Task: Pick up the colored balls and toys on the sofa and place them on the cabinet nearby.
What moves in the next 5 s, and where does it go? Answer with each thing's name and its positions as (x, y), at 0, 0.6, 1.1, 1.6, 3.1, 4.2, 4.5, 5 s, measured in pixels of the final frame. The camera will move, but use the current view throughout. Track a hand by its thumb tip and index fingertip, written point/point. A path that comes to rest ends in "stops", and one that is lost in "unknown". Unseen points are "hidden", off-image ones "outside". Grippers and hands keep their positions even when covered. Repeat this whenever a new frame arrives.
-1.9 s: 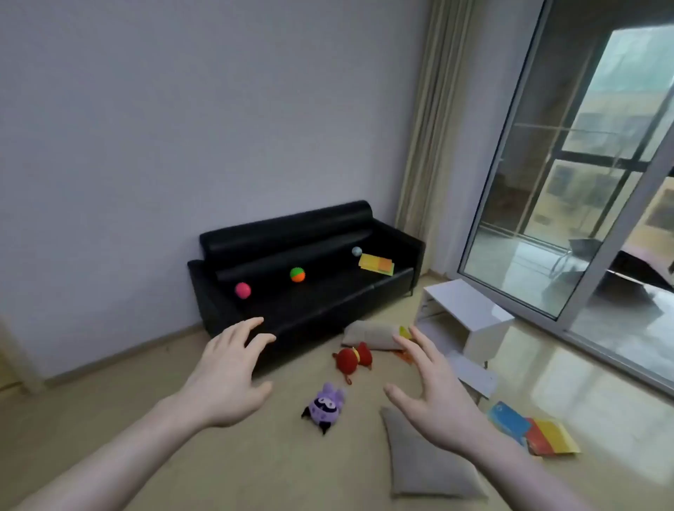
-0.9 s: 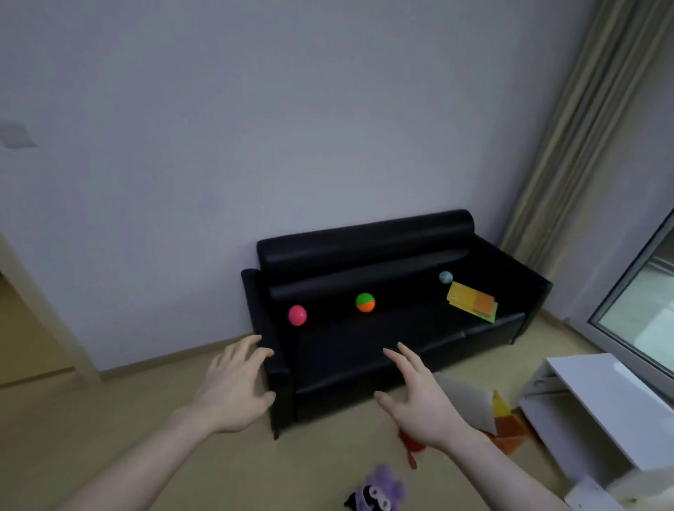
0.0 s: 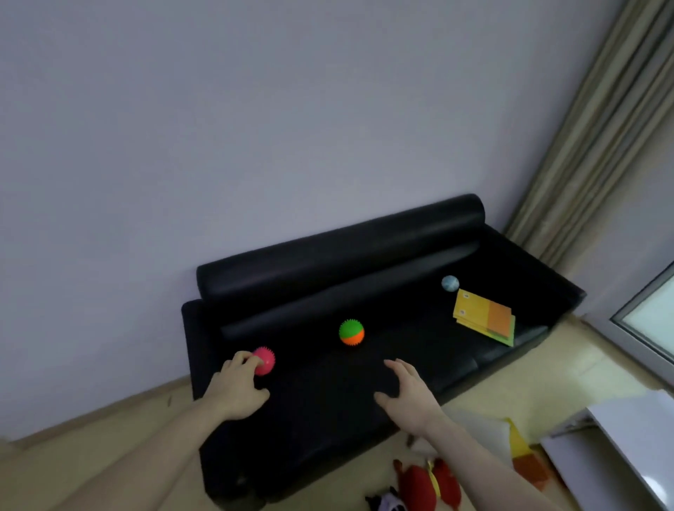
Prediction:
pink and blue spiky ball: (262, 360) (262, 360) (262, 360) (275, 359) (573, 457) hidden hidden hidden
green and orange spiky ball: (352, 332) (352, 332) (352, 332) (350, 346) outside hidden hidden hidden
left hand: (267, 392)/(264, 365) (269, 336)/(262, 329) (277, 352)/(269, 337) (284, 356)/(274, 333) outside/(597, 426) unknown
right hand: (376, 394)/(386, 358) (357, 321)/(364, 309) (349, 325)/(352, 312) (343, 335)/(351, 318) outside unknown

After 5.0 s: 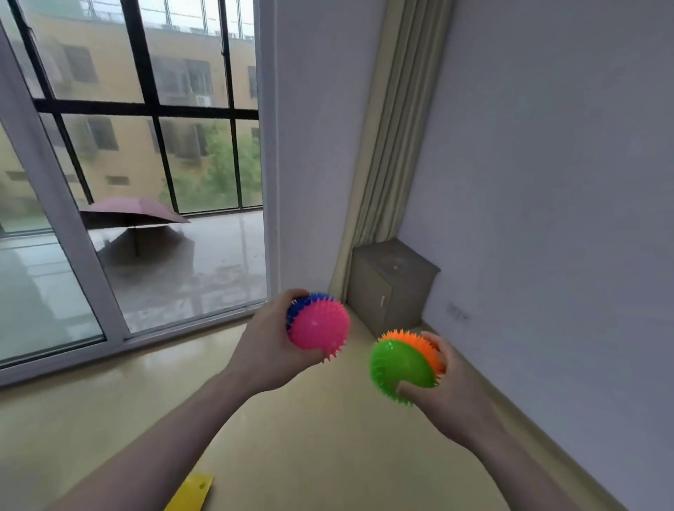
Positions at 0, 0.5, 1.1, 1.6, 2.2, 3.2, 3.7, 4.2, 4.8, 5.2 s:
pink and blue spiky ball: (317, 326) (373, 255) (380, 226) (398, 223) (390, 245) (393, 260) (392, 258) (393, 259) (393, 259) hidden
green and orange spiky ball: (406, 366) (450, 266) (440, 229) (444, 226) (433, 230) (412, 247) (409, 248) (414, 235) hidden hidden
left hand: (334, 356)/(312, 294) (391, 267)/(372, 234) (391, 228)/(378, 213) (408, 216)/(392, 215) (400, 234)/(385, 240) (400, 249)/(388, 252) (397, 250)/(391, 251) (397, 236)/(386, 233) (380, 235)/(367, 231) (383, 264)/(367, 260)
right hand: (397, 391)/(418, 332) (448, 277)/(453, 250) (436, 234)/(443, 226) (438, 231)/(449, 226) (428, 234)/(437, 232) (408, 248)/(415, 250) (406, 247)/(407, 252) (413, 239)/(409, 236) (383, 223)/(372, 220) (383, 242)/(368, 238)

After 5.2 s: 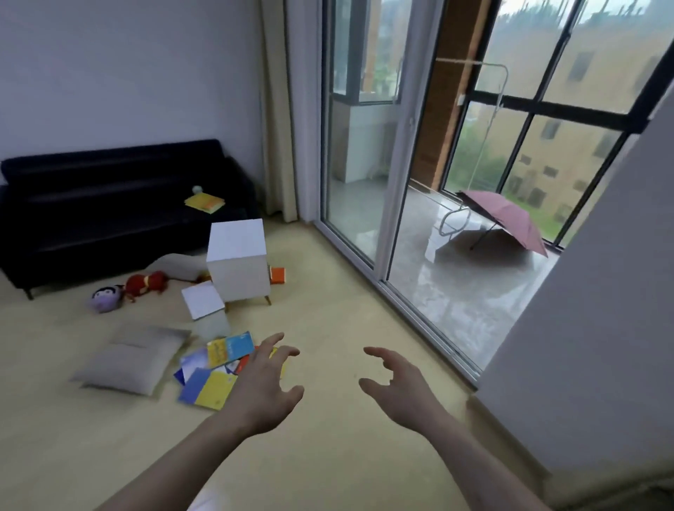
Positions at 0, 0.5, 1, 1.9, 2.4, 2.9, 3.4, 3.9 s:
left hand: (304, 383)/(299, 349) (134, 309)/(138, 288) outside outside outside outside (54, 148)/(64, 144) (95, 140)/(102, 138)
right hand: (363, 379)/(363, 348) (192, 304)/(197, 280) (4, 240)/(17, 221) outside outside (10, 161)/(24, 156) (73, 152)/(86, 149) (113, 141)/(125, 139)

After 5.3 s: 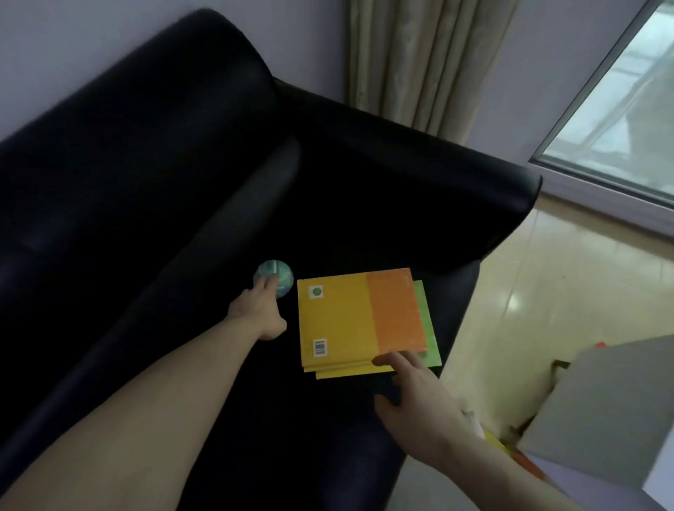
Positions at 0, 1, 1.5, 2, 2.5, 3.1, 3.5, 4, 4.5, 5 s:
small light blue patterned ball: (274, 278) outside outside outside outside outside hidden hidden hidden hidden
left hand: (279, 321)/(273, 274) outside outside outside outside unknown
right hand: (375, 391)/(370, 355) outside outside outside outside unknown

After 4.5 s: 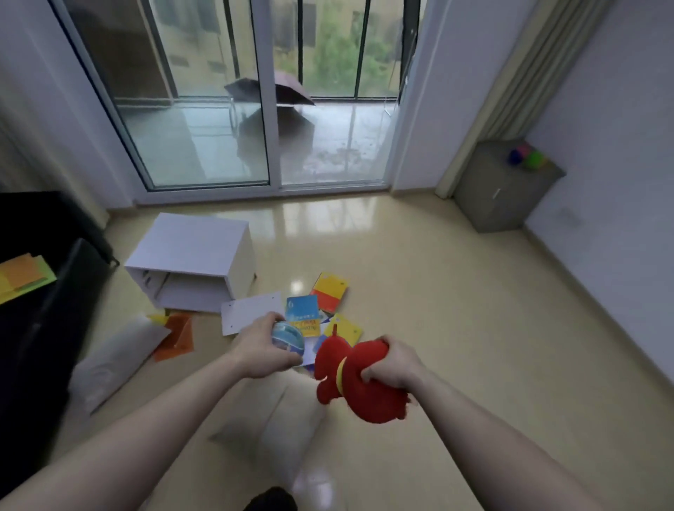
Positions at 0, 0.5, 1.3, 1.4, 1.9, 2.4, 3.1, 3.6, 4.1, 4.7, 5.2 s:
small light blue patterned ball: (286, 339) (421, 242) (570, 170) (571, 162) (559, 132) (573, 128) (559, 124) (537, 139) (530, 154) (522, 141) (526, 135)
red plush toy with yellow collar: (363, 379) (473, 290) (608, 217) (610, 204) (598, 160) (624, 139) (608, 121) (577, 118) (561, 125) (559, 127) (565, 133)
left hand: (300, 361)/(286, 327) (431, 258)/(415, 237) (586, 179)/(568, 164) (586, 171)/(568, 157) (572, 135)/(554, 130) (586, 127)/(569, 127) (566, 120)/(553, 127) (540, 138)/(532, 142) (535, 152)/(519, 163) (527, 138)/(511, 148) (526, 138)/(509, 142)
right hand: (361, 377)/(372, 347) (486, 276)/(492, 260) (622, 194)/(630, 188) (624, 183)/(630, 176) (609, 141)/(614, 136) (632, 123)/(639, 118) (613, 108)/(617, 105) (582, 109)/(584, 107) (564, 117)/(563, 116) (561, 121)/(561, 118) (563, 126)/(562, 126)

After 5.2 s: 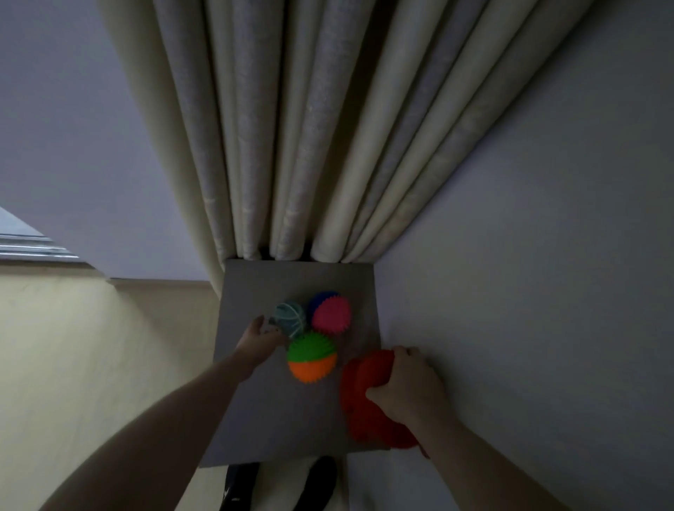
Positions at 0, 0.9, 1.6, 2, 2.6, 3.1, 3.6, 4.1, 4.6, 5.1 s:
red plush toy with yellow collar: (377, 398) (369, 404) (354, 421) (363, 435) (366, 405) (366, 402) (384, 396) (384, 396) hidden hidden
left hand: (290, 335)/(259, 316) (294, 362)/(288, 350) (259, 372)/(261, 352) (248, 380)/(255, 363) (233, 383)/(241, 370) (227, 384)/(237, 370) (189, 457)/(199, 419) outside unknown
right hand: (365, 385)/(390, 354) (356, 431)/(410, 392) (378, 450)/(367, 419) (334, 466)/(383, 394) (365, 429)/(382, 378) (356, 426)/(375, 365) (305, 498)/(320, 418) outside unknown

